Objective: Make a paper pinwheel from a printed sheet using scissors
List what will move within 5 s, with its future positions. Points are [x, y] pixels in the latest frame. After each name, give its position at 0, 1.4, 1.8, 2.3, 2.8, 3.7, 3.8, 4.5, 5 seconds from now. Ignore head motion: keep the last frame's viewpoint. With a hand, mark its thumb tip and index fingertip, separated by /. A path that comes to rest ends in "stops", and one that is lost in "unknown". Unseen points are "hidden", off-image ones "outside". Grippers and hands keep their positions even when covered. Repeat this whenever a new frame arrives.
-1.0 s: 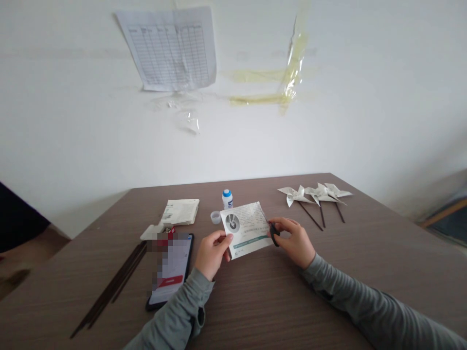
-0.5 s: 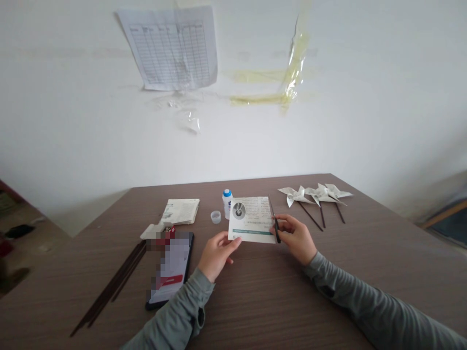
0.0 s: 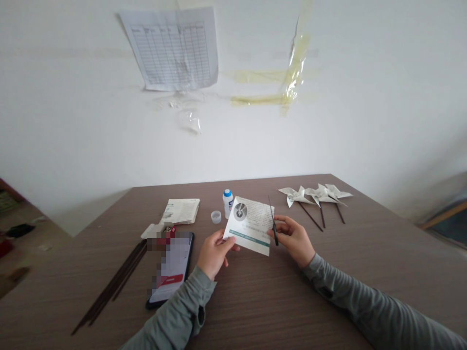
printed paper square with green stripe: [250, 225] [247, 219] [235, 216] [229, 213] [226, 209] [219, 208] stops
black-handled scissors: [274, 227] [271, 226] [268, 231] [264, 240] [262, 250] [254, 254] stops
left hand: [241, 238]/[236, 237] [249, 242]/[240, 241] [240, 239]/[233, 239] [235, 234]/[225, 237] [230, 231]/[220, 233] [233, 227]/[220, 230] stops
right hand: [262, 233]/[270, 221] [257, 235]/[268, 225] [259, 234]/[261, 227] [258, 245]/[254, 236] [254, 253]/[251, 247] [247, 264]/[247, 258] stops

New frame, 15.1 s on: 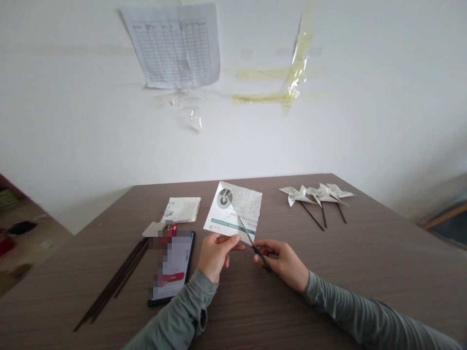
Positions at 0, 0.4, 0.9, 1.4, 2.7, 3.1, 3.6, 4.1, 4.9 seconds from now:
printed paper square with green stripe: [233, 210] [235, 210] [230, 209] [234, 214] [252, 219] [251, 221] [252, 221] [248, 219] [242, 220]
black-handled scissors: [255, 248] [255, 248] [256, 249] [276, 224] [276, 223] [275, 224] [275, 224] [273, 227] [270, 231]
left hand: [243, 237]/[235, 238] [243, 236]/[235, 237] [238, 230]/[227, 234] [233, 229]/[225, 232] [240, 232]/[233, 236] [243, 239]/[236, 242] [240, 233]/[234, 236] [245, 234]/[235, 236] [246, 239]/[237, 235]
right hand: [243, 259]/[247, 253] [244, 259]/[248, 252] [247, 261]/[247, 254] [268, 229]/[267, 221] [268, 229]/[270, 220] [267, 230]/[269, 220] [264, 230]/[268, 221] [262, 232]/[266, 222] [258, 235]/[264, 225]

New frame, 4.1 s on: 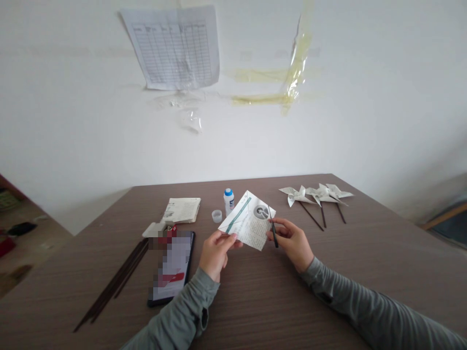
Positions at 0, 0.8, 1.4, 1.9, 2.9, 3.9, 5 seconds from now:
printed paper square with green stripe: [247, 220] [242, 220] [231, 210] [225, 207] stops
black-handled scissors: [273, 227] [269, 231] [266, 236] [265, 240] [256, 253] stops
left hand: [245, 234]/[235, 236] [246, 239]/[237, 235] [233, 234]/[226, 230] [230, 230]/[222, 228] [233, 228]/[222, 226] stops
right hand: [262, 232]/[266, 223] [258, 235]/[264, 225] [259, 243]/[257, 234] [259, 247]/[255, 238] [249, 263]/[247, 258] stops

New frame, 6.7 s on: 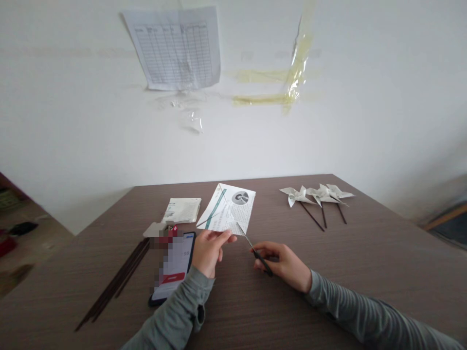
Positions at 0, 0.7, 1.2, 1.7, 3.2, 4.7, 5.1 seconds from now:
left hand: [233, 231]/[225, 233] [236, 233]/[226, 235] [238, 233]/[231, 237] [238, 234]/[230, 237] [239, 237]/[234, 239] [240, 237]/[231, 237] [240, 237]/[233, 241]

